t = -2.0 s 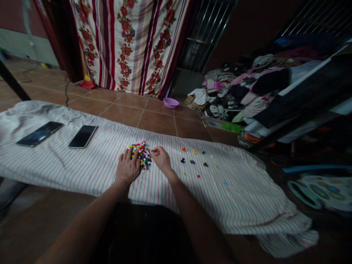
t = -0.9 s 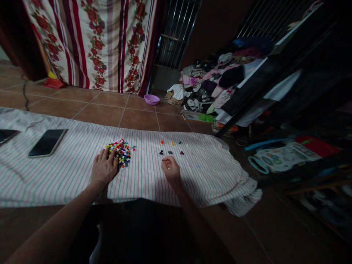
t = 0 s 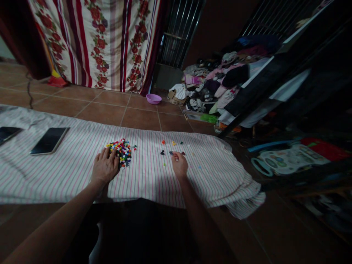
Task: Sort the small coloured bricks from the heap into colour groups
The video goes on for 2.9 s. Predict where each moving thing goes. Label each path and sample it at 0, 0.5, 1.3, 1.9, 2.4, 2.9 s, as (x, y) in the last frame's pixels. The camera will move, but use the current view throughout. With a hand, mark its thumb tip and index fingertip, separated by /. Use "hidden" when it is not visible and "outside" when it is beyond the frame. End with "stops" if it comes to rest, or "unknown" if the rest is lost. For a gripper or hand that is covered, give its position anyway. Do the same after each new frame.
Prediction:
right hand: (174, 157)/(172, 154) (174, 156)/(173, 154) (144, 151)/(140, 148) (133, 149)/(133, 148) (135, 147)/(135, 148) (137, 148)/(137, 146)

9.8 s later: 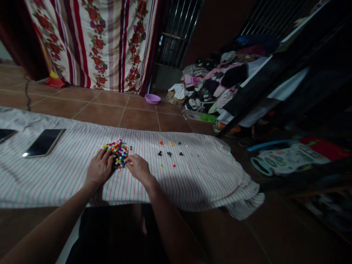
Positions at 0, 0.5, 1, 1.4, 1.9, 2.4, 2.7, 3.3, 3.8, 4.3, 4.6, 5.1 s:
small dark purple brick: hidden (126, 161) (127, 161) (129, 164) (144, 162) (191, 156) (190, 157) (163, 177) stops
right hand: (127, 164)/(124, 162) (128, 163)/(126, 162) (129, 164)/(126, 161) (131, 167)/(127, 165) (147, 164)/(143, 161) (192, 157)/(190, 155) (191, 160)/(190, 157) (168, 179)/(164, 178) stops

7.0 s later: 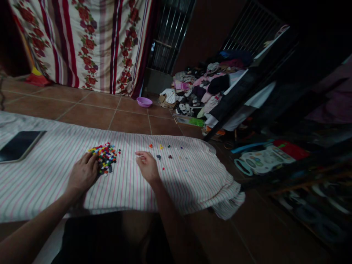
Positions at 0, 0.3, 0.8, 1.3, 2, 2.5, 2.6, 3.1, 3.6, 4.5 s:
small black brick: hidden hidden hidden (115, 159) (144, 155) (151, 156) stops
right hand: (141, 158)/(137, 153) (125, 164)/(121, 161) (118, 163)/(114, 160) (118, 162)/(113, 160) (147, 157)/(144, 154) (153, 159)/(151, 158) (153, 159)/(151, 158) (152, 159)/(149, 159) (129, 161)/(126, 159) (114, 163)/(111, 162)

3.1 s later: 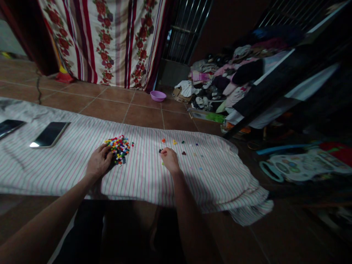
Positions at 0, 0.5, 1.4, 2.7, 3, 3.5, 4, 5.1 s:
small black brick: hidden hidden (125, 153) (142, 151) (159, 151) stops
right hand: (164, 154)/(161, 155) (141, 154)/(137, 152) (127, 156)/(124, 154) (144, 154)/(141, 153) (163, 152)/(158, 150) (167, 154)/(162, 150) (166, 153)/(160, 149) (143, 153)/(137, 151)

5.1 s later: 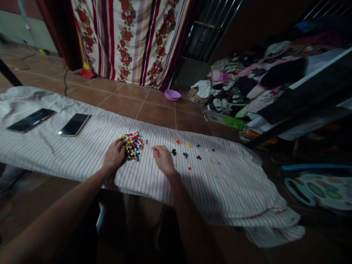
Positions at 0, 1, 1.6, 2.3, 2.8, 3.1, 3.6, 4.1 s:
small black brick: hidden hidden (138, 154) (169, 149) (176, 152) stops
left hand: (124, 146)/(127, 142) (125, 147)/(129, 149) (126, 148)/(128, 150) (126, 146)/(127, 144) stops
right hand: (156, 152)/(151, 149) (139, 156)/(133, 155) (141, 156)/(135, 155) (170, 151)/(167, 149) (180, 154)/(174, 151) stops

